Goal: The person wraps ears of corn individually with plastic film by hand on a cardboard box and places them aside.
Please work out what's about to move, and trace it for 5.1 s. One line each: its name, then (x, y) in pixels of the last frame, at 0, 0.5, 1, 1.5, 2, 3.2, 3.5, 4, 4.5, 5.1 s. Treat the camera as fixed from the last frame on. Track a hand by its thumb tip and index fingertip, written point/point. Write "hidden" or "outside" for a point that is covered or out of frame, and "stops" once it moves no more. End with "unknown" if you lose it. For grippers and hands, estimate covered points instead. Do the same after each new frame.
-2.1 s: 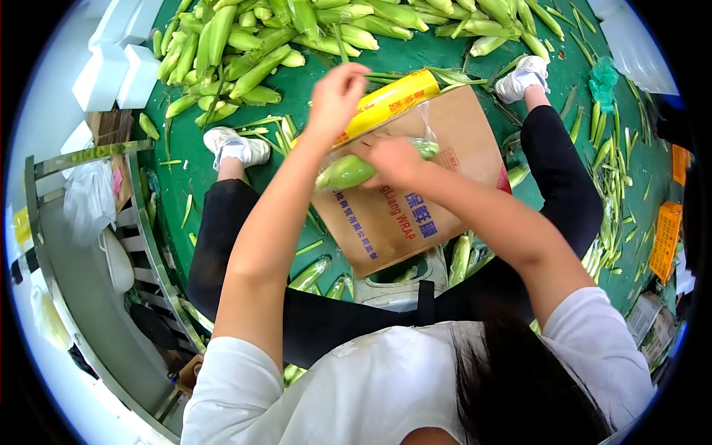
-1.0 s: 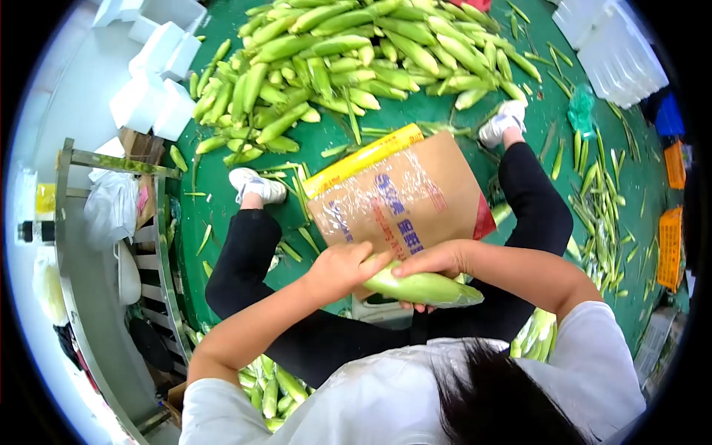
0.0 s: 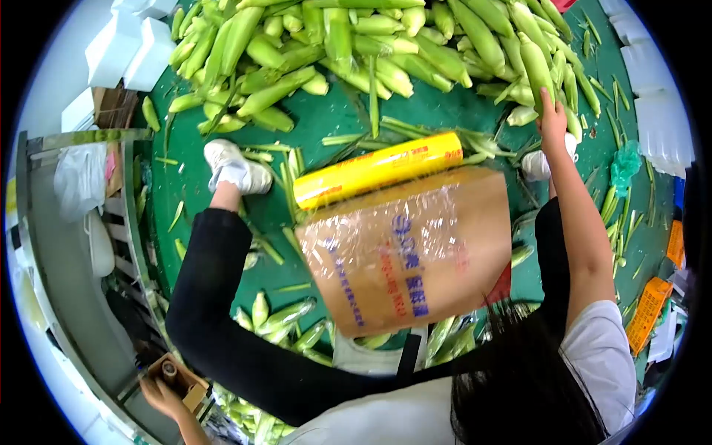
green ear of corn: (537, 72) (391, 241) (386, 250) (389, 283) (378, 242) hidden hidden hidden hidden hidden
green ear of corn: hidden hidden hidden hidden hidden (539, 104) (539, 104) (521, 111) (407, 247) (377, 277)
left hand: (159, 381)/(144, 377) (358, 264)/(359, 230) (364, 290)/(361, 267) (338, 299)/(339, 294) (332, 199)/(331, 174) (419, 323)/(441, 314) (446, 295)/(463, 273) (473, 297)/(489, 275) (382, 278)/(374, 240) (350, 299)/(335, 278)
right hand: (535, 92)/(542, 98) (466, 252)/(473, 242) (396, 257)/(398, 226) (405, 285)/(390, 261) (376, 232)/(376, 209) (493, 421)/(496, 417) (599, 324)/(603, 318) (524, 123)/(528, 101) (470, 252)/(484, 245) (388, 274)/(373, 250)

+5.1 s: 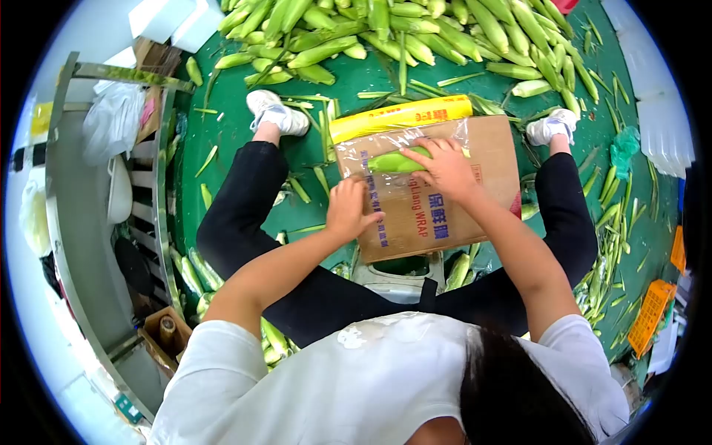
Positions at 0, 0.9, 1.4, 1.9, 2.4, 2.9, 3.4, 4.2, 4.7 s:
green ear of corn: (409, 161) (407, 151) (415, 201) (469, 227) (167, 295) hidden hidden hidden hidden
green ear of corn: hidden hidden hidden (463, 40) (463, 40) (449, 39) (421, 117) (403, 130) (415, 181)
left hand: (379, 205)/(369, 178) (372, 106)/(377, 79) (446, 155)/(459, 141) (423, 193)/(428, 173) (110, 275)/(124, 283) (167, 264)/(160, 255) (432, 156)/(417, 131) (391, 181)/(389, 156) (377, 176)/(378, 170)
right hand: (416, 173)/(406, 147) (403, 144)/(406, 126) (420, 222)/(408, 210) (462, 207)/(430, 225) (470, 94)/(470, 84) (460, 56)/(466, 58) (492, 168)/(497, 168) (410, 150)/(403, 118) (427, 193)/(411, 169)

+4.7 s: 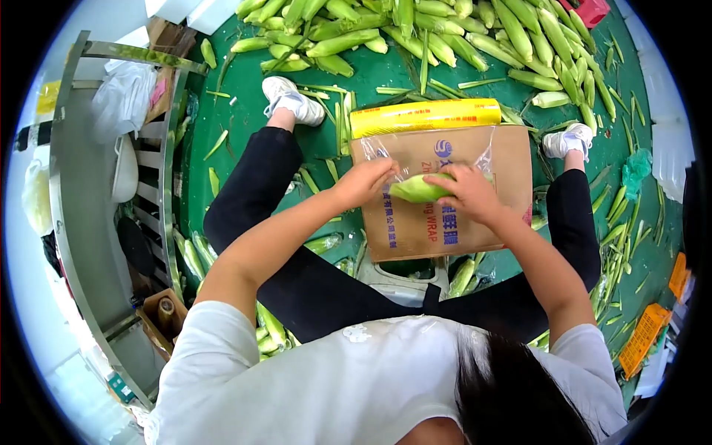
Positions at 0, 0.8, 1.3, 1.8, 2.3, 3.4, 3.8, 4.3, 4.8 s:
brown cardboard box: (443, 195) (443, 195) (443, 195) (443, 195) (446, 187) (426, 121) (435, 131) (433, 124) (433, 124)
yellow roll of plastic film: (425, 117) (425, 117) (425, 117) (425, 117) (430, 112) (415, 56) (420, 65) stops
gray plastic stool: (403, 278) (403, 278) (403, 278) (402, 271) (401, 266) (412, 261) (427, 237) (433, 240) (433, 240)
green ear of corn: (432, 187) (426, 174) (458, 274) (251, 294) hidden hidden hidden hidden hidden
left hand: (392, 178)/(394, 172) (464, 146)/(473, 134) (459, 194)/(474, 171) (169, 282)/(192, 271) (278, 322)/(278, 328) (307, 241)/(310, 246) (331, 244)/(335, 245) (155, 107)/(157, 92) (387, 65)/(390, 58)
right hand: (441, 198)/(428, 173) (432, 196)/(420, 167) (466, 271)/(432, 262) (382, 310)/(373, 288) (482, 223)/(469, 209) (502, 129)/(486, 115) (457, 174)/(445, 174) (435, 84)/(435, 77) (441, 0)/outside

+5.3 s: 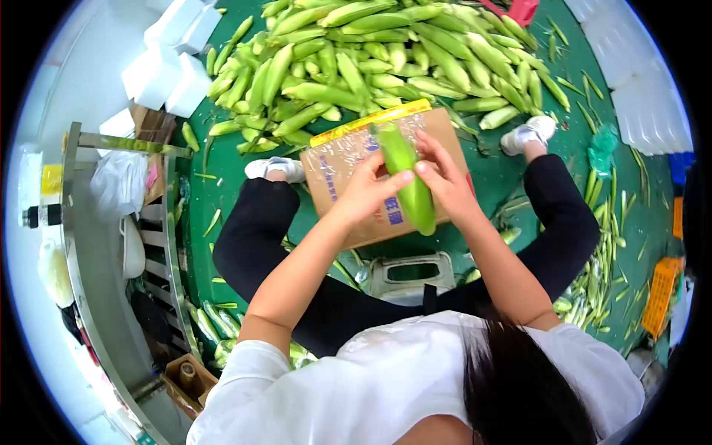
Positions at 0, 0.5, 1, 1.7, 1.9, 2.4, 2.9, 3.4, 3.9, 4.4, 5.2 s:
green ear of corn: (406, 178) (358, 139) (360, 138) (350, 157) (360, 179) (350, 133) (396, 269) (263, 278) hidden hidden hidden
green ear of corn: hidden (321, 110) (321, 110) (321, 110) (321, 110) (321, 110) (321, 110) (321, 110) (317, 110) (376, 111) (359, 142)
left hand: (406, 168)/(404, 151) (335, 143)/(335, 138) (354, 146)/(352, 150) (342, 184)/(341, 182) (360, 193)/(360, 186) (345, 105)/(345, 98) (402, 157)/(411, 138) (208, 273)/(218, 259) (238, 399)/(230, 391) (361, 147)/(348, 112) (347, 177)/(339, 167)
right hand: (414, 169)/(413, 144) (544, 146)/(532, 139) (438, 156)/(440, 160) (397, 177)/(379, 158) (403, 197)/(387, 183) (371, 157)/(367, 138) (398, 289)/(385, 289) (330, 291)/(317, 291) (315, 119)/(311, 100) (415, 141)/(430, 126) (376, 150)/(365, 127)

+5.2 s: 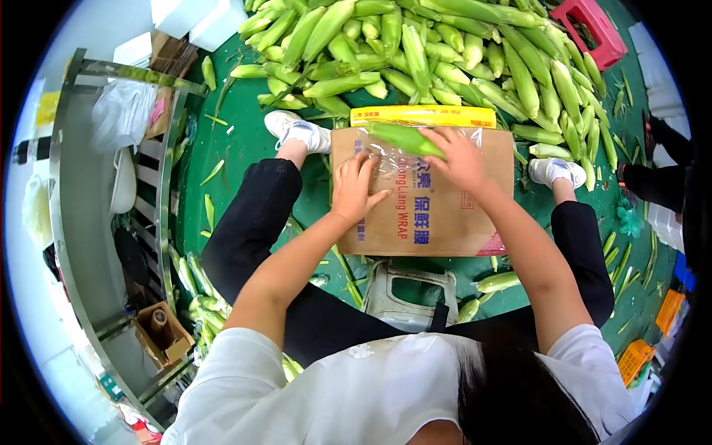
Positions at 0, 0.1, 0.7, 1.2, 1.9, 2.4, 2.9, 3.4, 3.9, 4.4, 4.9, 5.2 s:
green ear of corn: (409, 139) (409, 138) (417, 218) (429, 176) (578, 355) (260, 378) hidden hidden hidden hidden hidden hidden
green ear of corn: hidden hidden hidden hidden hidden hidden (452, 98) (399, 125) (459, 279) (456, 237) (431, 133) (435, 151)
left hand: (384, 179)/(379, 165) (379, 169)/(375, 161) (402, 195)/(408, 181) (454, 146)/(462, 132) (472, 251)/(474, 206) (193, 377)/(203, 364) (194, 352)/(184, 344) (394, 146)/(388, 142) (447, 266)/(474, 260) (447, 215)/(471, 231) (431, 148)/(429, 121) (430, 165)/(440, 141)
right hand: (428, 159)/(425, 127) (429, 157)/(425, 127) (434, 210)/(431, 194) (416, 195)/(410, 163) (570, 376)/(570, 319) (361, 397)/(362, 397) (439, 99)/(448, 91) (412, 146)/(411, 139) (479, 310)/(479, 306) (629, 310)/(630, 284) (486, 199)/(491, 200) (498, 157)/(500, 160)

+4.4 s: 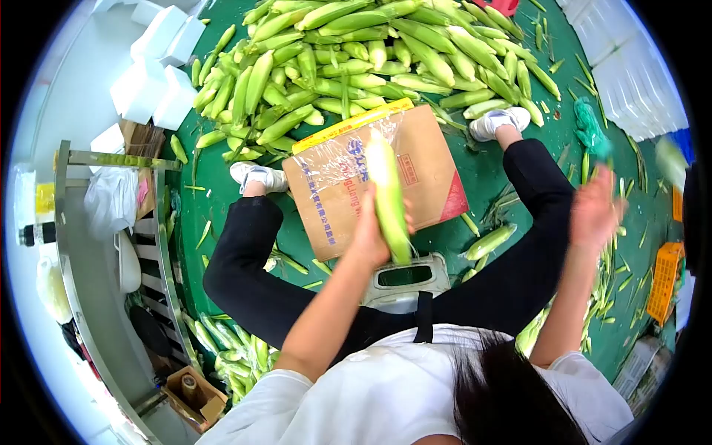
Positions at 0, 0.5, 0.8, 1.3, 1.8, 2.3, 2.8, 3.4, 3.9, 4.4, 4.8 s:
green ear of corn: (388, 198) (354, 132) (361, 145) (348, 158) (373, 193) (361, 153) (385, 197) (388, 280) (432, 233) hidden hidden
green ear of corn: hidden hidden hidden hidden hidden hidden hidden hidden hidden (426, 52) (410, 63)
left hand: (370, 182)/(402, 190) (358, 144)/(349, 124) (361, 158)/(361, 135) (319, 182)/(311, 175) (350, 191)/(347, 185) (339, 101)/(342, 89) (391, 165)/(403, 153) (391, 166)/(401, 153) (424, 261)/(419, 246) (232, 393)/(238, 392) (216, 290)/(202, 277)
right hand: (605, 189)/(592, 167) (423, 167)/(429, 166) (401, 123)/(405, 124) (358, 165)/(339, 147) (369, 193)/(360, 183) (348, 172)/(344, 154) (362, 226)/(356, 207) (373, 307)/(371, 294) (422, 216)/(416, 206) (435, 73)/(447, 61) (418, 74)/(418, 85)

